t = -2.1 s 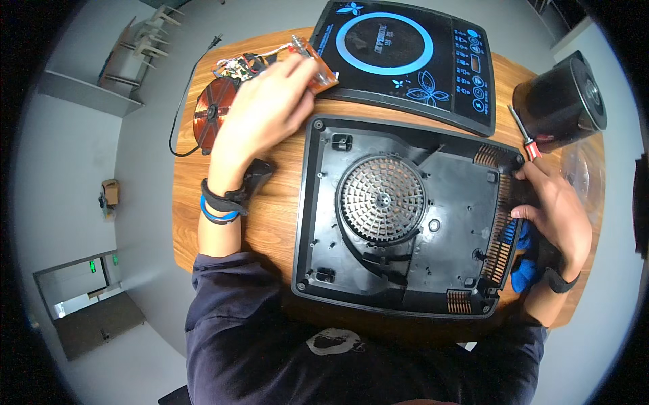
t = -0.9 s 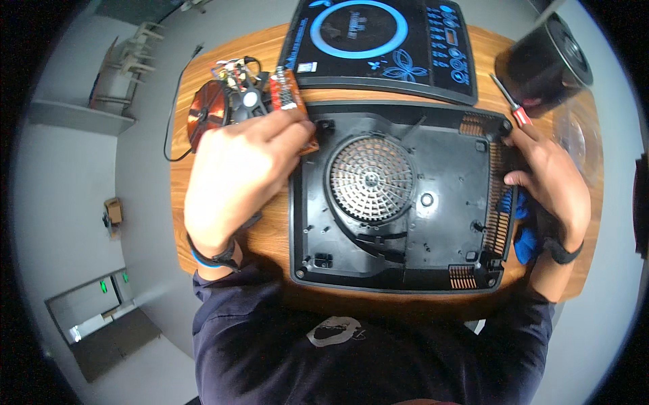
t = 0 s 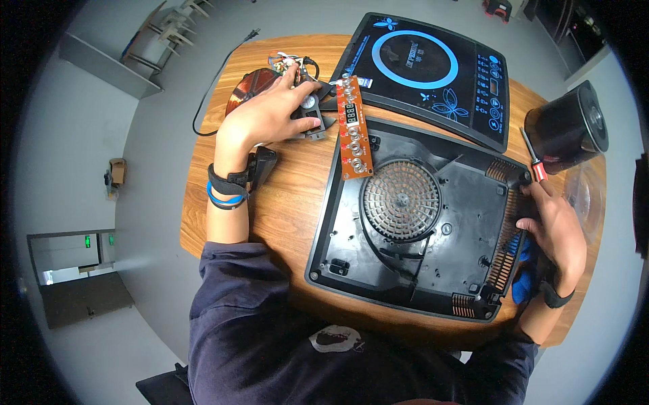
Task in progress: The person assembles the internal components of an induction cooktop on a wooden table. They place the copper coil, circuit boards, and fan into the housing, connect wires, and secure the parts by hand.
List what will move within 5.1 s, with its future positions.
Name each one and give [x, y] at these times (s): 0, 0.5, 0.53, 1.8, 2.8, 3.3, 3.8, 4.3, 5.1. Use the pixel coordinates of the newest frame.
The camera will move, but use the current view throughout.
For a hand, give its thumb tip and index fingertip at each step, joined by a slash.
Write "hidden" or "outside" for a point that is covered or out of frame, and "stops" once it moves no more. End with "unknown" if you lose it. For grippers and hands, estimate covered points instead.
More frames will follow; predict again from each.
black cooling fan: [309, 103] [301, 121] [301, 122] [296, 134] [322, 158] stops
round copper induction coil: [249, 93] [249, 93] [249, 93] [249, 93] [260, 100] [254, 99] [242, 91] [284, 82] [322, 123]
green main circuit board with heat sink: [287, 67] [287, 67] [287, 67] [287, 67] [287, 67] [287, 67] [287, 67] [294, 122] [297, 94]
left hand: [311, 122]/[316, 84] [298, 142]/[310, 109] [298, 142]/[310, 109] [289, 160]/[306, 125] [259, 134]/[261, 78] [254, 110]/[231, 87] [219, 86]/[215, 84] [251, 84]/[238, 74] [296, 134]/[293, 121]

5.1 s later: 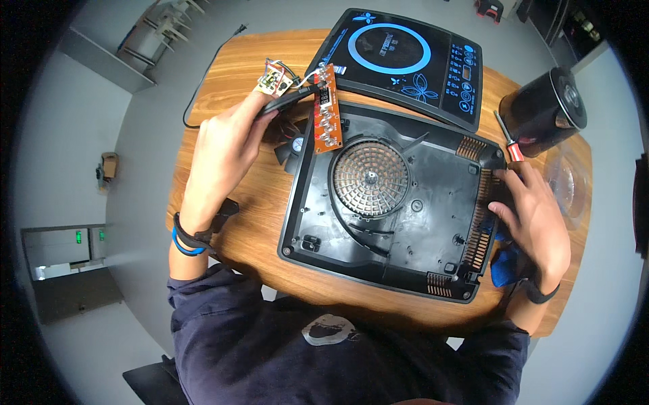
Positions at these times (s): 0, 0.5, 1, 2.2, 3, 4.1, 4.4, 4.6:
orange display circuit board: [326, 107] [326, 107] [332, 77] [351, 73] [457, 137] [461, 196] [459, 204] [458, 213]
black cooling fan: [295, 145] [295, 145] [295, 145] [295, 145] [308, 108] [297, 113] stops
round copper induction coil: [287, 100] [242, 95] [253, 101] [249, 77] [334, 168] [367, 214] stops
green main circuit board with heat sink: [273, 81] [227, 139] [230, 146] [210, 122] [292, 146] [339, 212] [352, 222] [352, 222]
left hand: [270, 116]/[267, 104] [231, 96]/[222, 90] [235, 78]/[239, 75] [232, 71]/[228, 69] [266, 176]/[258, 170] [307, 252]/[320, 242] [376, 210]/[411, 189] [407, 192]/[457, 180]
right hand: [501, 208]/[505, 175] [387, 150]/[339, 100] [371, 104]/[360, 97] [387, 103]/[368, 93] [510, 194]/[492, 181] [481, 249]/[477, 202] [469, 266]/[479, 231] [466, 270]/[473, 231]

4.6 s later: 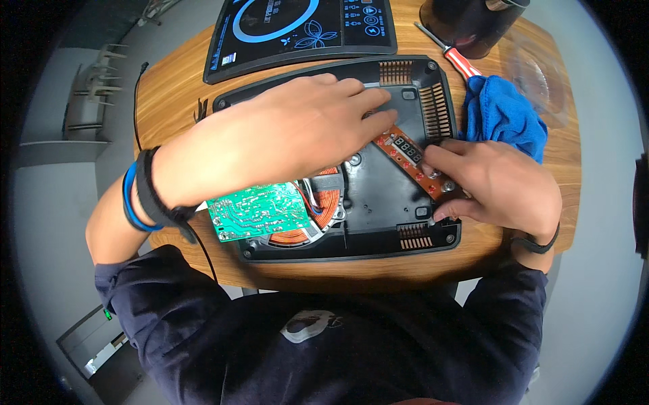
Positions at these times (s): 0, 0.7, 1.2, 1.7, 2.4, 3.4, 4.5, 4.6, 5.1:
orange display circuit board: [404, 152] [390, 119] [384, 121] [390, 121] [377, 101] [518, 27] [414, 67] [414, 67] [420, 14]
round copper induction coil: [306, 197] [306, 197] [306, 197] [296, 187] [292, 181] [362, 55] [394, 129] stops
green main circuit board with heat sink: [260, 210] [260, 210] [264, 214] [258, 206] [254, 194] [243, 114] [339, 143] stops
black power cord with plug: [136, 127] [136, 127] [136, 127] [136, 127] [136, 127] [136, 127] [136, 127] [238, 120] [226, 56]
left hand: [337, 150]/[390, 114] [305, 201]/[334, 117] [270, 228]/[299, 152] [261, 219]/[287, 129] [250, 212]/[268, 128] [313, 155]/outside [245, 135]/[251, 96] [237, 143]/[242, 108] [192, 83]/[197, 66]
right hand: [442, 213]/[434, 165] [462, 169]/[438, 134] [467, 170]/[443, 132] [472, 177]/[445, 134] [456, 162]/[428, 104] [502, 136]/[508, 65] [451, 134]/[448, 88] [450, 134]/[448, 88] [470, 90]/[463, 61]

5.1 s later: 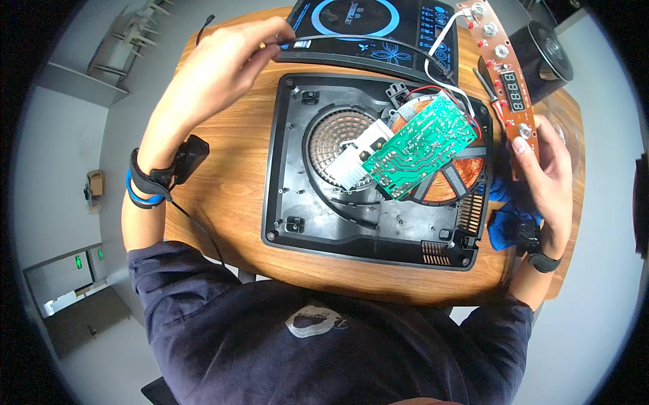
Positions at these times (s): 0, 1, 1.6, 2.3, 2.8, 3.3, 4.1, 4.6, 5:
orange display circuit board: [506, 74] [425, 169] stops
round copper induction coil: [438, 152] [438, 152] [438, 152] [438, 152] [438, 152] [438, 152] [447, 162] [412, 135] [394, 142]
green main circuit board with heat sink: [419, 147] [419, 147] [419, 147] [419, 147] [419, 147] [419, 147] [425, 159] [410, 146] [377, 154]
black power cord with plug: [324, 37] outside hidden [337, 30] [394, 51] [411, 182] [369, 137] [332, 165] [348, 200]
left hand: [276, 49]/[287, 36] outside [444, 204]/[448, 190] outside [371, 62]/[423, 57] [339, 142]/[376, 160] [430, 162]/[489, 130] [409, 149]/[460, 84] [387, 147]/[410, 75]
right hand: [512, 141]/[512, 116] [447, 88]/[423, 78] unknown

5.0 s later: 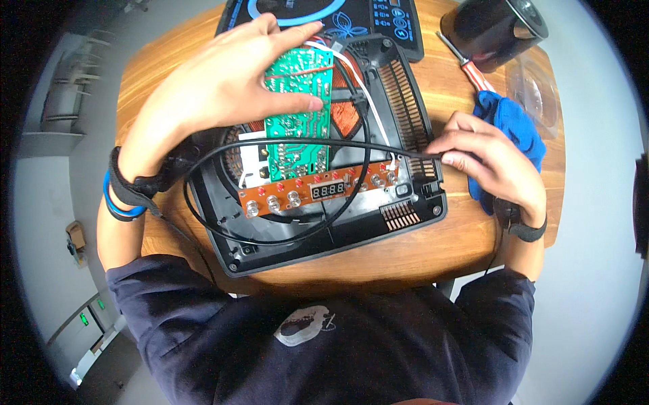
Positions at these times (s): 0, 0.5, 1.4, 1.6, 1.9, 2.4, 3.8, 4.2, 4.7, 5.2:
round copper induction coil: [314, 96] [319, 114] stops
green main circuit board with heat sink: [298, 113] [315, 133] stops
black power cord with plug: [233, 147] [211, 300] [275, 335] [269, 330] [262, 325] [261, 326] [263, 323] stops
left hand: [307, 103]/[312, 25] [312, 176]/[359, 114] [370, 258]/[399, 228] [367, 238]/[404, 213] [366, 221]/[400, 205] [355, 227]/[403, 201] [362, 224]/[409, 201] [361, 227]/[408, 203] [359, 229]/[402, 207] [360, 233]/[405, 209]
right hand: [445, 164]/[432, 153] [446, 201]/[416, 191] [431, 215]/[430, 189] [437, 213]/[431, 187] [443, 210]/[435, 184] [442, 210]/[434, 181] [452, 210]/[446, 187] [452, 211]/[442, 184] [448, 213]/[451, 183] [457, 206]/[460, 186]

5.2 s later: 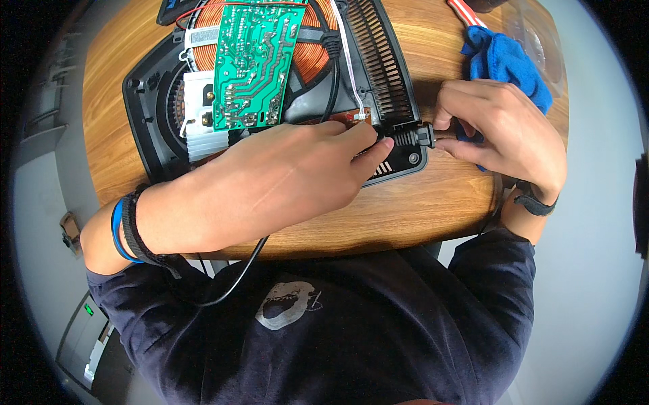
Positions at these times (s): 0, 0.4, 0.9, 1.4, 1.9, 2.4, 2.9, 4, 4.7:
black power cord with plug: [227, 293] [227, 295] [172, 270] [169, 266] [169, 268] [169, 269] [168, 251] [397, 136] [392, 134]
left hand: [326, 174]/[382, 144] [314, 170]/[367, 140] [317, 168]/[378, 136] [318, 167]/[369, 138] [318, 166]/[369, 137] [317, 161]/[374, 134] [330, 151]/[398, 128] [321, 159]/[372, 133] [305, 167]/[349, 136]
right hand: [449, 144]/[453, 120] [436, 139]/[446, 114] [434, 126]/[425, 109] [436, 123]/[429, 114] [439, 125]/[430, 114] [434, 124]/[425, 112] [432, 125]/[436, 111] [456, 118]/[447, 111] [444, 115]/[436, 108]

